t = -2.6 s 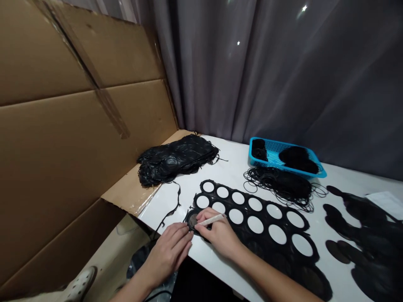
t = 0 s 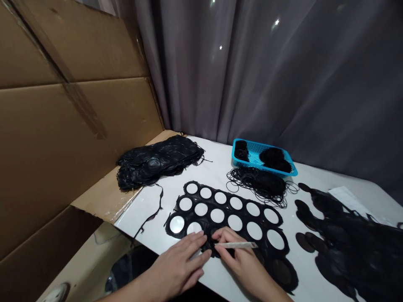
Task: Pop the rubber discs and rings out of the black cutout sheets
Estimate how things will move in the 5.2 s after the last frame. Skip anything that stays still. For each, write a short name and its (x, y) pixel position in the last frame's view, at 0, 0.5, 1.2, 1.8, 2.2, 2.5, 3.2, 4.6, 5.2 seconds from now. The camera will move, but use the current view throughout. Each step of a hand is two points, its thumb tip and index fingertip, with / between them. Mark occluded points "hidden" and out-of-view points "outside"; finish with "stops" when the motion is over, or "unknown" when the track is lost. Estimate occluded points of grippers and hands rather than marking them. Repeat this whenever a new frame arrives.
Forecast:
white pen-shaped pick tool: (236, 245) (230, 255) (234, 246) (256, 247) (271, 248) (259, 255) (257, 257) (318, 249) (286, 264)
black rubber disc: (213, 238) (213, 238) (213, 238) (222, 229) (240, 237) hidden hidden hidden hidden
black rubber disc: (234, 249) (234, 249) (234, 249) (234, 249) (234, 249) (234, 249) (234, 249) (277, 232) hidden
left hand: (199, 268)/(212, 253) (192, 266)/(212, 253) (191, 269)/(212, 254) (191, 266)/(212, 255) (199, 267)/(215, 255) (217, 283)/(236, 260) (215, 281)/(233, 262) (213, 281)/(233, 264) (233, 287)/(254, 266)
right hand: (219, 242)/(220, 250) (217, 248)/(215, 253) (218, 244)/(220, 253) (230, 231)/(222, 230) (250, 236)/(245, 236) (240, 249)/(236, 255) (239, 254)/(235, 256) (288, 231)/(282, 232) (263, 259)/(259, 264)

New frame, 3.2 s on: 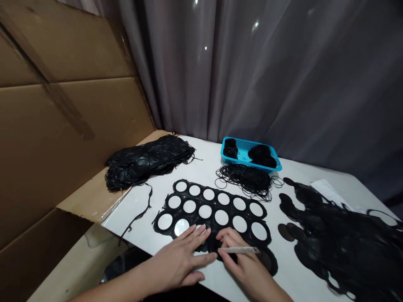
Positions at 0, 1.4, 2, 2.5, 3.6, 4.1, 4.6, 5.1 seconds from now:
white pen-shaped pick tool: (239, 250) (293, 239) (265, 255) (263, 254) (333, 252) (293, 266) (290, 266) (273, 296)
black rubber disc: (217, 243) (259, 226) hidden hidden hidden hidden hidden hidden
black rubber disc: hidden (238, 250) (238, 250) (238, 250) (283, 231) hidden hidden hidden
black rubber disc: (266, 261) (266, 261) (266, 261) (266, 261) (266, 261) (266, 261) (266, 261) (259, 253)
left hand: (200, 276)/(217, 256) (198, 276)/(216, 259) (217, 280)/(236, 259) (218, 280)/(237, 260) (219, 275)/(238, 261) (240, 286)/(263, 268) stops
right hand: (223, 248)/(218, 251) (267, 224)/(263, 225) (244, 252)/(241, 256) (243, 251)/(243, 259) (291, 231)/(284, 231) (268, 259)/(263, 261) (266, 259)/(263, 265) (267, 265)/(255, 263)

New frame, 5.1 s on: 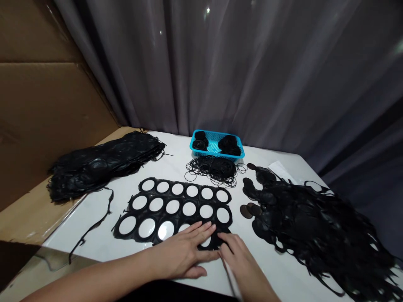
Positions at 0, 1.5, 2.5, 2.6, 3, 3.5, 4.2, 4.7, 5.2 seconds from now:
white pen-shaped pick tool: (230, 276) (247, 198) (241, 204) (233, 214) (261, 179) (246, 226) (253, 206) (257, 253) (254, 276)
bunch of thin black rubber rings: hidden hidden hidden (223, 189) (245, 179) (225, 217) (240, 198) (227, 243) (227, 246)
left hand: (202, 273)/(223, 253) (246, 274)/(250, 265) (222, 252)/(226, 216) (222, 254)/(226, 217) (221, 253)/(225, 219) (217, 262)/(223, 233) (215, 267)/(225, 243) (212, 287)/(222, 255) (209, 284)/(224, 256)
right hand: (227, 249)/(218, 250) (232, 189)/(233, 195) (225, 201)/(225, 206) (225, 205)/(220, 207) (248, 175)/(248, 182) (226, 221)/(227, 229) (249, 202)/(245, 200) (232, 244)/(232, 251) (231, 259)/(227, 264)

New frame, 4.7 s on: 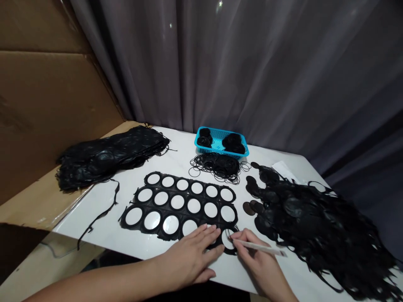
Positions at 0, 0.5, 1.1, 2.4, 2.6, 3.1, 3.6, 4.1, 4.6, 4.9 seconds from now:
white pen-shaped pick tool: (259, 247) (255, 268) (289, 224) (232, 262) (232, 260) (223, 272) (256, 210) (245, 208) (243, 210) (258, 193)
bunch of thin black rubber rings: (230, 237) (230, 239) (265, 213) (208, 236) (208, 235) (208, 237) (232, 208) (222, 208) (217, 205) (230, 193)
left hand: (214, 277)/(225, 248) (211, 274)/(226, 249) (206, 273)/(225, 252) (189, 268)/(206, 247) (189, 268)/(205, 247) (188, 266)/(205, 248) (189, 271)/(205, 249) (201, 245)/(207, 224) (198, 243)/(209, 221) (199, 242)/(209, 222)
right hand: (235, 238)/(234, 244) (233, 251)/(229, 257) (266, 211)/(265, 215) (212, 248)/(210, 257) (213, 248)/(211, 258) (212, 252)/(205, 253) (239, 202)/(240, 209) (229, 204)/(229, 211) (221, 204)/(222, 211) (236, 188)/(242, 191)

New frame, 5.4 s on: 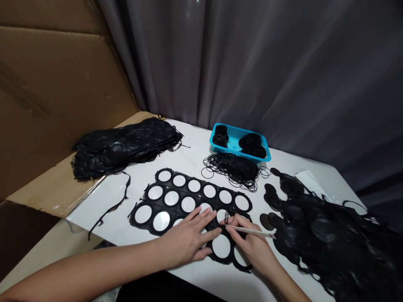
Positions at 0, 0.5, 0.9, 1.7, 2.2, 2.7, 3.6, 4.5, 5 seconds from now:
white pen-shaped pick tool: (249, 231) (247, 238) (260, 204) (246, 205) (252, 182) (239, 184) (215, 211) (224, 219) (234, 199)
bunch of thin black rubber rings: (227, 219) (226, 219) (245, 195) (226, 197) (244, 179) (218, 189) (206, 191) (203, 212) (203, 210)
left hand: (212, 253)/(222, 230) (212, 253)/(222, 230) (211, 252)/(222, 231) (216, 240)/(223, 217) (217, 239)/(224, 217) (201, 222)/(205, 200) (199, 223)/(205, 203) (189, 248)/(201, 224) (203, 223)/(207, 191)
right hand: (228, 224)/(231, 234) (227, 229)/(226, 236) (252, 198)/(248, 198) (229, 201)/(230, 207) (248, 179)/(245, 181) (221, 183)/(224, 191) (218, 194)/(211, 194) (207, 216)/(208, 224) (211, 202)/(215, 208)

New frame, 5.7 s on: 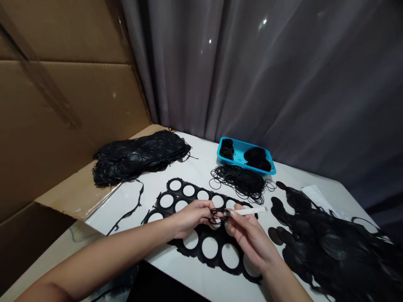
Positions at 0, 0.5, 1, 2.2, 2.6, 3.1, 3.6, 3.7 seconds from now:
white pen-shaped pick tool: (248, 211) (246, 215) (247, 216) (239, 222) (234, 229) (235, 234) stops
left hand: (214, 219)/(215, 216) (215, 208)/(211, 211) (218, 211)/(219, 201) (204, 245)/(214, 231) (200, 255)/(213, 235) stops
right hand: (231, 211)/(233, 213) (231, 214)/(233, 214) (228, 218)/(230, 220) (220, 218)/(222, 225) (216, 227)/(215, 234) (216, 228)/(217, 238) (217, 228)/(217, 236) (216, 232)/(214, 240)

